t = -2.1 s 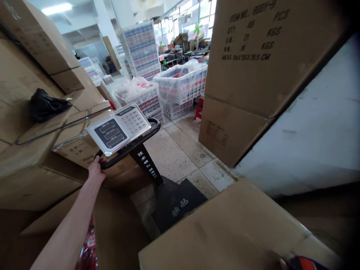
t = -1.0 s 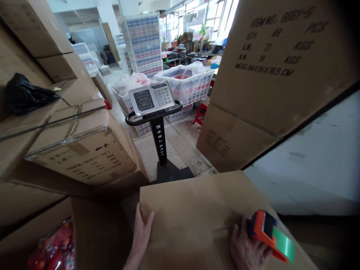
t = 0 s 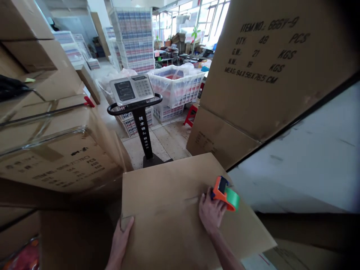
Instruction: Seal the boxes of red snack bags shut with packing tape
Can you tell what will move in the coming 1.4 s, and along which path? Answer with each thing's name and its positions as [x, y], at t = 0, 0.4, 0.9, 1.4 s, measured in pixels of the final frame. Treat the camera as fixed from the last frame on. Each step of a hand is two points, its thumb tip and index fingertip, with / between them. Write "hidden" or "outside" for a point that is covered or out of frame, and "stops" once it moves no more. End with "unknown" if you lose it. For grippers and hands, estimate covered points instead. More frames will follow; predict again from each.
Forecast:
taped brown cardboard box: [183, 218] [200, 210] [195, 197] [191, 194]
orange and blue tape dispenser: [225, 194] [236, 177] [228, 173] [222, 168]
right hand: [205, 196]/[211, 188] [217, 183]/[222, 176] [211, 181]/[215, 173] [207, 177]/[210, 170]

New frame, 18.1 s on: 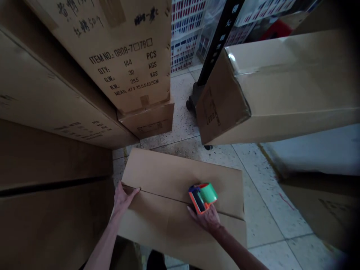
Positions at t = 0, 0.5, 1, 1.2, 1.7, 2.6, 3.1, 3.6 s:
orange and blue tape dispenser: [202, 180] [200, 196] [203, 197] [204, 197] [134, 193] [134, 198] [127, 196] [124, 195]
cardboard box of red snack bags: [180, 206] [178, 203] [184, 204] [187, 199] [176, 197] stops
left hand: [138, 186]/[123, 178] [178, 165]/[174, 156] [157, 173]/[148, 164] [130, 184]/[124, 184] [128, 183]/[128, 181] [125, 186]/[128, 189] [108, 180]/[108, 181] [126, 181]/[128, 182]

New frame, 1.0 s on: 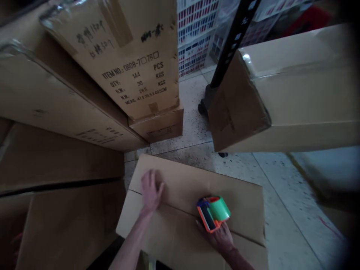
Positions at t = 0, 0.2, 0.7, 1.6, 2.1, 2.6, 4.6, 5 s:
orange and blue tape dispenser: [213, 212] [214, 212] [138, 202] [138, 206] [132, 204] [129, 202] [236, 248] [241, 244]
cardboard box of red snack bags: [191, 218] [195, 212] [182, 206] stops
left hand: [162, 182]/[154, 171] [136, 190]/[131, 189] [134, 189]/[135, 187] [131, 193]/[134, 195] [116, 184]/[117, 185] [133, 185]/[136, 187] [128, 189]/[131, 186] [211, 206]/[200, 187]
right hand: [203, 229]/[194, 216] [205, 228]/[196, 218] [135, 208]/[140, 195] [138, 217]/[142, 193] [129, 211]/[132, 193] [126, 208]/[131, 191] [244, 264]/[221, 235] [248, 260]/[225, 229]

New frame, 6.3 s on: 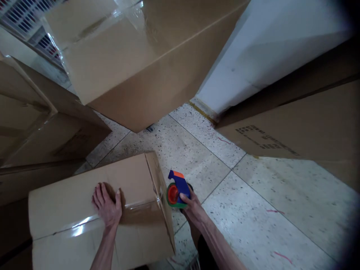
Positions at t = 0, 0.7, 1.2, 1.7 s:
orange and blue tape dispenser: [178, 191] [180, 209] [183, 234] [164, 242]
left hand: [119, 192]/[102, 185] [148, 199]/[144, 181] [155, 197]/[171, 200] [154, 199]/[157, 201]

